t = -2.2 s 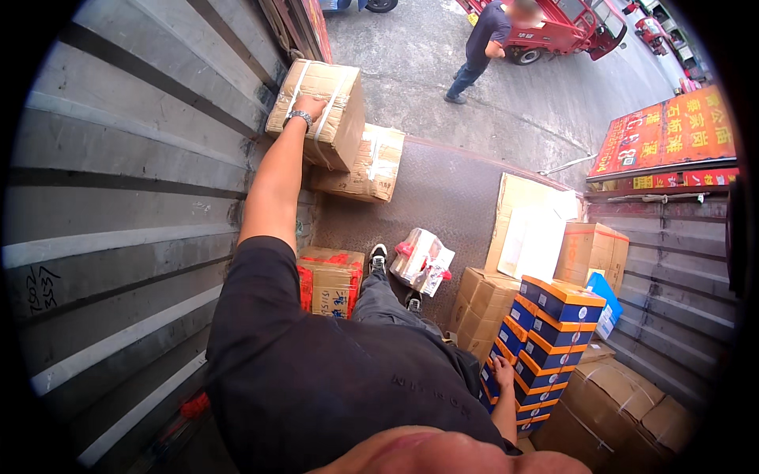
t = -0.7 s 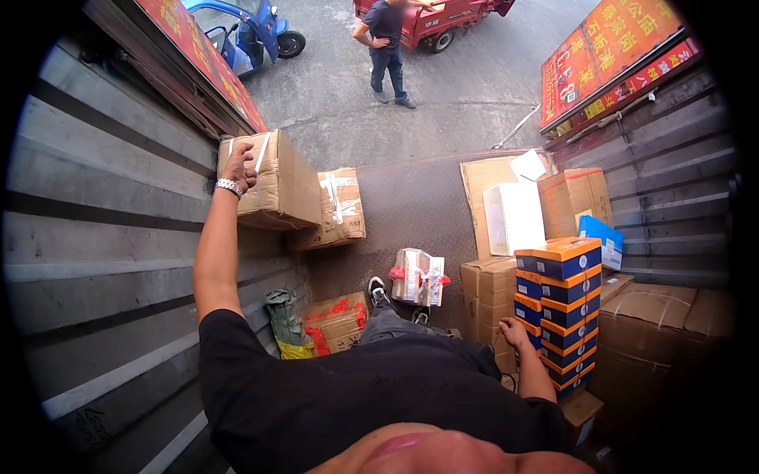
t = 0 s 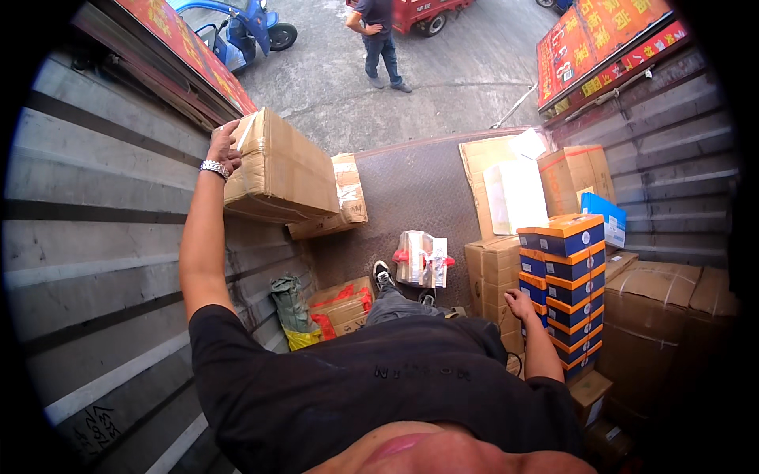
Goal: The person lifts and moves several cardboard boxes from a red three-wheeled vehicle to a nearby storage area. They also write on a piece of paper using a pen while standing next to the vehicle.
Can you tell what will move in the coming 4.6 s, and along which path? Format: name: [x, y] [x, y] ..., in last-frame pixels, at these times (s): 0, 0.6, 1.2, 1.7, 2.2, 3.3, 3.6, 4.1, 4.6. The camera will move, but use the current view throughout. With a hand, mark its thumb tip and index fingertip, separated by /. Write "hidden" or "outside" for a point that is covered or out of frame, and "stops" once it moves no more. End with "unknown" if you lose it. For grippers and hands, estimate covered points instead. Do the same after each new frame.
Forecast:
tall cardboard box with white straps: [279, 168] [282, 165] [290, 181] stops
left hand: [236, 118]/[236, 138] [284, 165]/[273, 165] [357, 332]/[355, 333] [404, 334]/[400, 337] [405, 341]/[406, 342] [374, 347]/[377, 347] [364, 352]/[367, 351] [373, 359]/[377, 358] [376, 354]/[379, 353]
right hand: [505, 294]/[507, 291] [514, 312]/[516, 310] [503, 270]/[505, 264] [490, 224]/[487, 219] [494, 222]/[492, 218] [464, 248]/[464, 239] [462, 246]/[462, 238] [443, 241]/[443, 233] [448, 220]/[449, 216]

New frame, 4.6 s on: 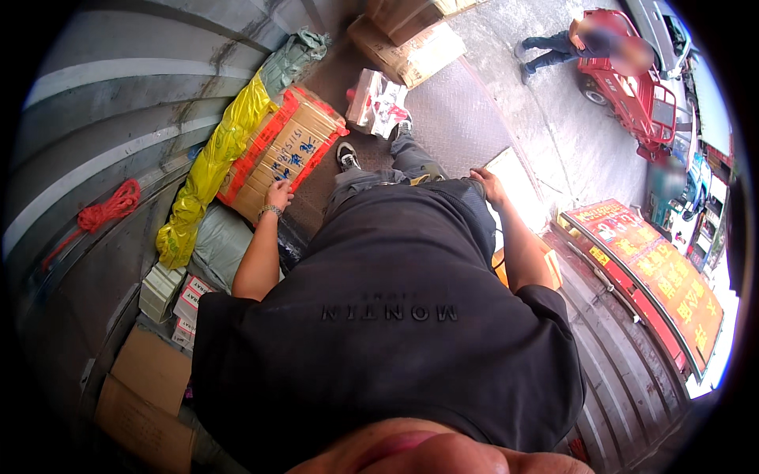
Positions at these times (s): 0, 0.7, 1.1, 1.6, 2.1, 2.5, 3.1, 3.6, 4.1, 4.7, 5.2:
tall cardboard box with white straps: [413, 15] [413, 15] [413, 15] [413, 15] [413, 15] [413, 15] [413, 15] [413, 15] [413, 15] outside outside
left hand: [289, 180]/[290, 183] [382, 192]/[375, 195] [373, 173]/[369, 176] [346, 183]/[343, 184] [289, 195]/[290, 199] [298, 179]/[300, 180] [301, 216]/[303, 219] [301, 171]/[303, 174] [291, 189]/[293, 192] [316, 144]/[312, 144] [337, 88]/[329, 90]
right hand: [472, 172]/[472, 170] [514, 95]/[511, 95] [502, 111]/[500, 111] [491, 119]/[490, 118] [464, 153]/[465, 150] [465, 148]/[469, 143] [464, 148]/[466, 146] [466, 154]/[467, 151] [471, 19]/[491, 10] [431, 24]/outside [417, 10]/outside

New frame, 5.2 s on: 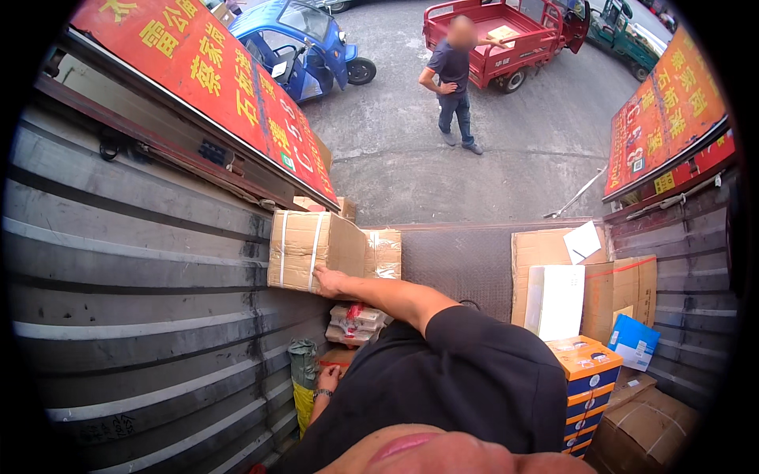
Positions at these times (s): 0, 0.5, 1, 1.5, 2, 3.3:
tall cardboard box with white straps: [317, 251] [318, 249] [321, 248] [320, 247] [322, 244] [309, 237]
left hand: [337, 365]/[337, 366] [308, 286]/[306, 283] [322, 263]/[315, 258] [325, 259]/[313, 255] [324, 248]/[317, 250] [280, 227]/[276, 229]
right hand: [317, 294]/[313, 273] [344, 289]/[351, 277] [489, 319]/[498, 316] [466, 314]/[475, 308] [497, 311]/[504, 308] [503, 316]/[508, 314]

